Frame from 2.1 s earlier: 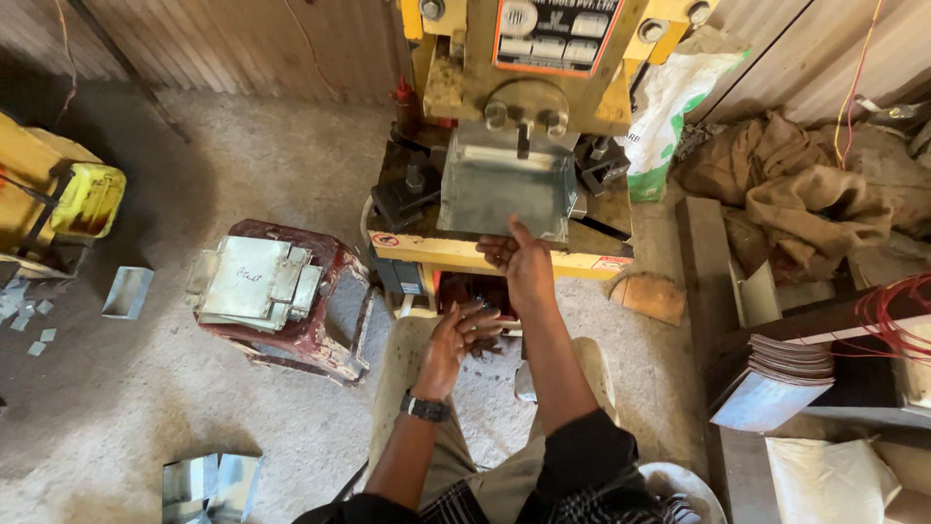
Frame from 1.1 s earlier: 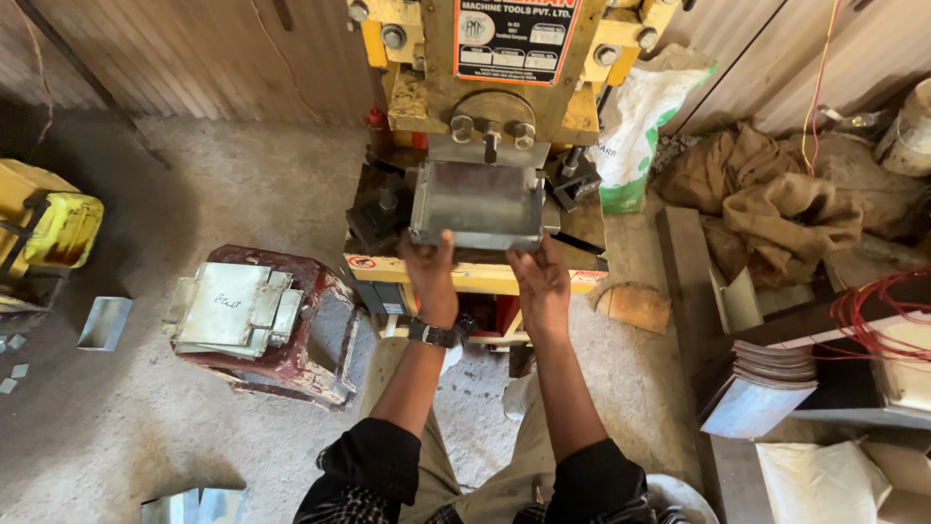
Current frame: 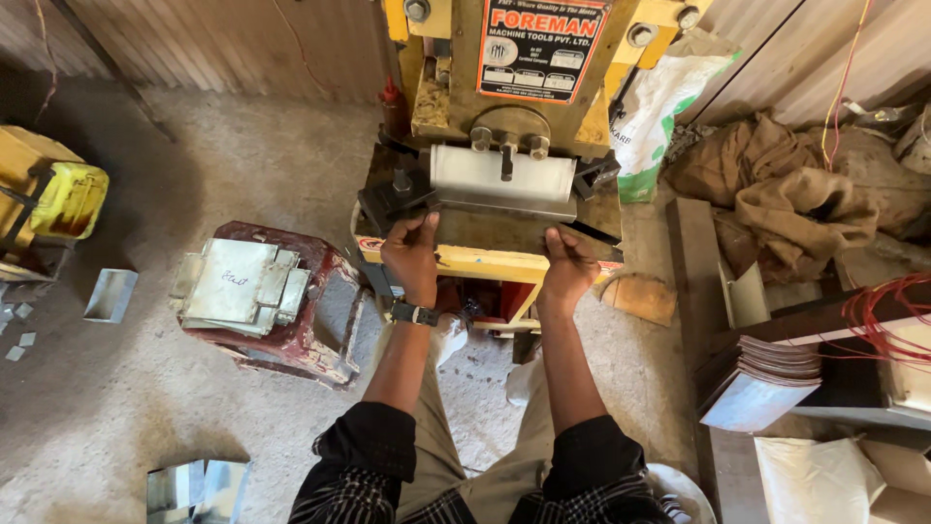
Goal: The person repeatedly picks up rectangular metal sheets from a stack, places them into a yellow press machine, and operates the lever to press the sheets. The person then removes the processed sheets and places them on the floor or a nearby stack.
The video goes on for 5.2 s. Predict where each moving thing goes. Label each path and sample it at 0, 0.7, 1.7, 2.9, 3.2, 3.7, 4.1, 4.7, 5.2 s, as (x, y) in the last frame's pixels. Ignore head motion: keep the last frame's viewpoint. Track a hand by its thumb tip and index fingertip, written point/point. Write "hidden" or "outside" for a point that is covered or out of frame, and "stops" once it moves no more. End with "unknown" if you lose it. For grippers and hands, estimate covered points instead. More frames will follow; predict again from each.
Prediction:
unmarked metal sheet folded into a tray: (502, 180) (483, 216) (254, 486) outside outside outside outside hidden hidden
metal sheet with large black cursive marking: (237, 282) (237, 282) (237, 282) (237, 282) (232, 281) (237, 285) (272, 318) (483, 265) (492, 220)
left hand: (434, 218)/(427, 220) (408, 245)/(398, 235) (190, 502)/outside (270, 331)/(283, 345) (250, 308)/(258, 321) (255, 303)/(258, 315) (260, 373)/(260, 361) (408, 311)/(412, 309) (424, 240)/(423, 235)
right hand: (553, 233)/(557, 232) (566, 266)/(560, 266) (577, 282)/(566, 279) (595, 306)/(593, 306) (599, 319)/(593, 317) (595, 328)/(594, 327) (545, 319)/(539, 316) (559, 317)/(548, 309) (557, 262)/(548, 259)

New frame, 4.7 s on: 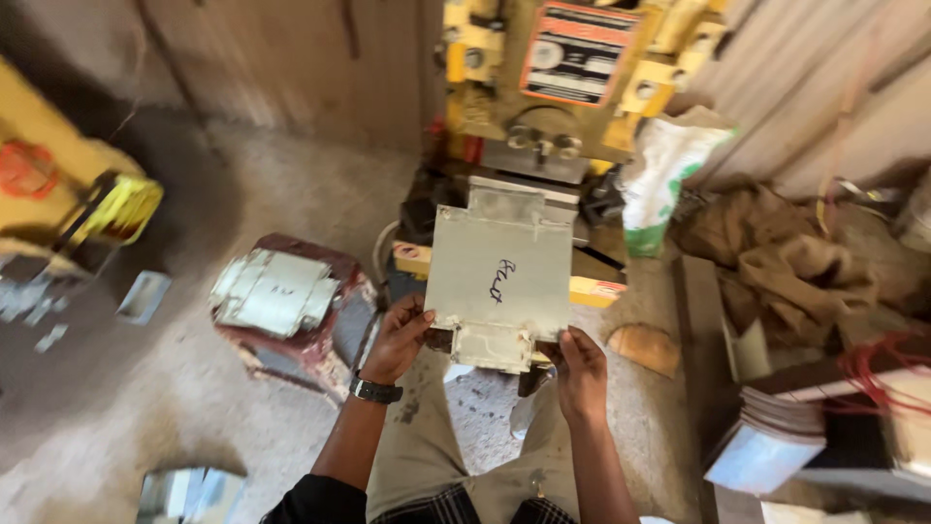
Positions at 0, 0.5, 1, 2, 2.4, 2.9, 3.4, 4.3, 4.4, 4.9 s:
metal sheet with large black cursive marking: (500, 277) (511, 242) (511, 242) (511, 246) (512, 245) (513, 246) (520, 212) (538, 357) (525, 325) (515, 234)
left hand: (428, 315)/(432, 314) (447, 257)/(447, 253) (435, 259)/(443, 262) (441, 265)/(447, 268) (444, 263)/(448, 277) (418, 257)/(444, 266) (437, 261)/(475, 266) (483, 280)/(492, 286) (453, 252)/(480, 266) (453, 257)/(463, 261)
right hand: (565, 336)/(556, 328) (566, 288)/(559, 285) (567, 293)/(560, 292) (564, 297)/(557, 293) (568, 300)/(561, 296) (600, 295)/(563, 288) (608, 291)/(563, 281) (615, 317)/(587, 302) (602, 313)/(584, 296) (574, 272)/(572, 253)

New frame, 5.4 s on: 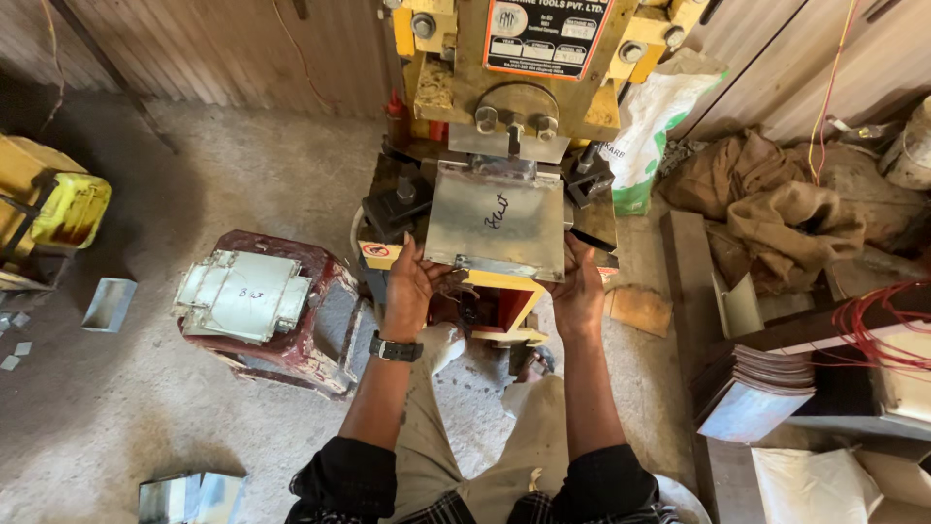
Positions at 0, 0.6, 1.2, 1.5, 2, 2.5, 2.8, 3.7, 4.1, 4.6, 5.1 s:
metal sheet with large black cursive marking: (498, 217) (496, 213) (531, 234) (514, 229) (504, 207) (502, 207) (501, 211) (508, 288) (527, 315) (529, 331) (535, 344)
left hand: (406, 239)/(440, 241) (412, 250)/(452, 255) (446, 314)/(475, 311) (456, 323)/(480, 325) (449, 328)/(474, 332) (452, 330)/(477, 335) (452, 329)/(476, 333) (380, 254)/(454, 261) (453, 302)/(473, 278) (472, 376)/(479, 304) (489, 390)/(495, 318)
right hand: (595, 249)/(562, 230) (571, 242)/(555, 234) (563, 287)/(561, 293) (525, 280)/(520, 281) (497, 254)/(491, 255) (497, 252)/(493, 265) (496, 251)/(488, 257) (561, 295)/(550, 290) (589, 333)/(571, 324) (572, 339)/(563, 317) (576, 337)/(570, 316)

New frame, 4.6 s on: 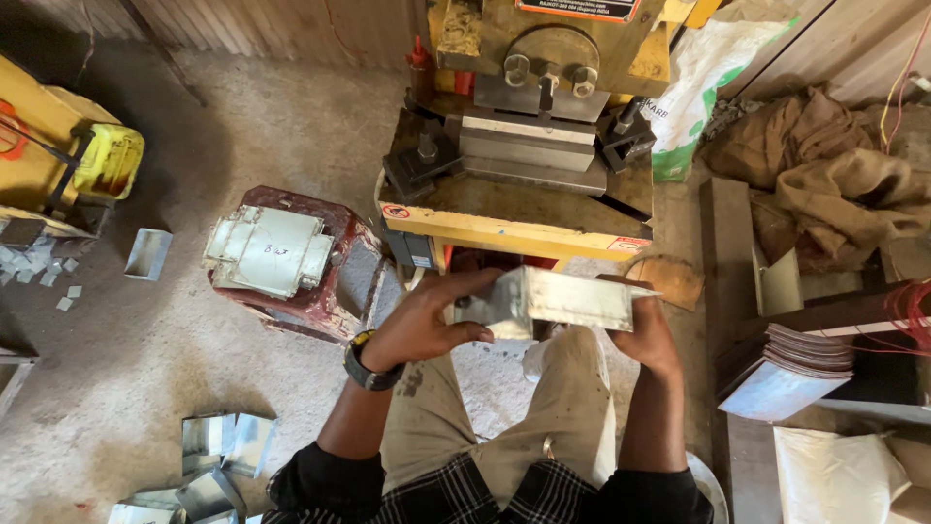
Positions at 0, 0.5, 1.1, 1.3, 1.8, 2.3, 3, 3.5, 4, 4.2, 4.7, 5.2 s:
metal sheet with large black cursive marking: (550, 301) (556, 316) (507, 192) (514, 170) (522, 165) (528, 160) (522, 138) (388, 258) (197, 449) (164, 498) (173, 464) (173, 464)
left hand: (488, 343)/(499, 271) (504, 359)/(514, 287) (488, 226)/(479, 218) (501, 207)/(491, 202) (457, 190)/(447, 192) (460, 190)/(450, 189) (484, 162)/(463, 120) (312, 330)/(305, 328) outside outside (270, 336)/(279, 340) (295, 274)/(302, 283)
right hand: (594, 311)/(587, 288) (598, 309)/(594, 287) (612, 251)/(581, 226) (559, 236)/(575, 208) (574, 209)/(583, 204) (582, 207)/(587, 203) (573, 201)/(596, 169) (504, 304)/(494, 289) (580, 265)/(577, 262) (565, 280)/(559, 278) (577, 306)/(571, 302) (577, 323)/(572, 321)

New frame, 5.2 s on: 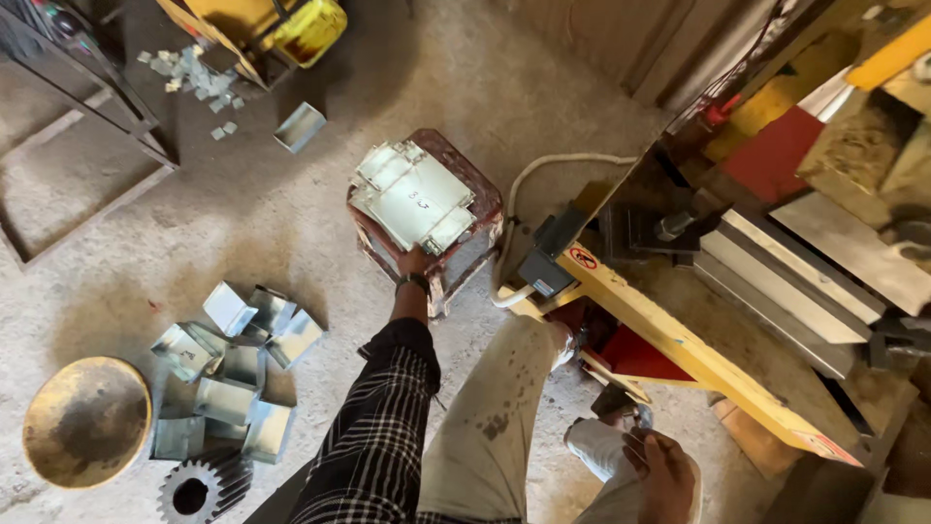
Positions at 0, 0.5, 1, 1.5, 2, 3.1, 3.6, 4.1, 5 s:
metal sheet with short black marking and curved scratch: (413, 196) (418, 191) (486, 248) (700, 320) (728, 301) (731, 299) (718, 398) (649, 348) (721, 295)
left hand: (417, 229)/(417, 239) (407, 203)/(407, 209) (413, 281)/(418, 259) (595, 298)/(609, 288) (642, 265)/(638, 270) (673, 323)/(672, 293) (666, 309)/(676, 315) (606, 214)/(648, 243) (606, 221)/(638, 246)
right hand: (654, 440)/(647, 432) (634, 439)/(628, 432) (595, 382)/(591, 354) (751, 402)/(740, 375) (774, 381)/(760, 365) (857, 404)/(773, 342) (876, 478)/(801, 397) (737, 393)/(740, 360) (821, 383)/(776, 339)

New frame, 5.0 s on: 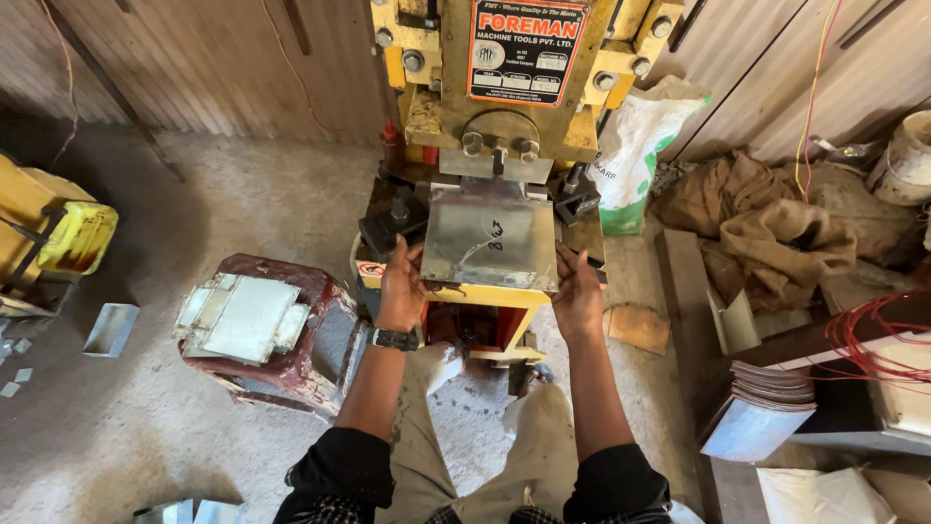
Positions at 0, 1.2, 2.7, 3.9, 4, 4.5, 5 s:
metal sheet with short black marking and curved scratch: (492, 237) (507, 255) (494, 221) stops
left hand: (398, 238)/(434, 242) (477, 353)/(496, 362) (479, 359)/(484, 360) (446, 246)/(429, 232) (434, 245)/(424, 228) (433, 247)/(427, 246) (432, 247)/(424, 247)
right hand: (586, 253)/(553, 245) (529, 297)/(525, 292) (498, 249)/(479, 251) (528, 256)/(534, 241) (528, 254)/(537, 242) (543, 256)/(547, 254) (544, 254)/(548, 253)

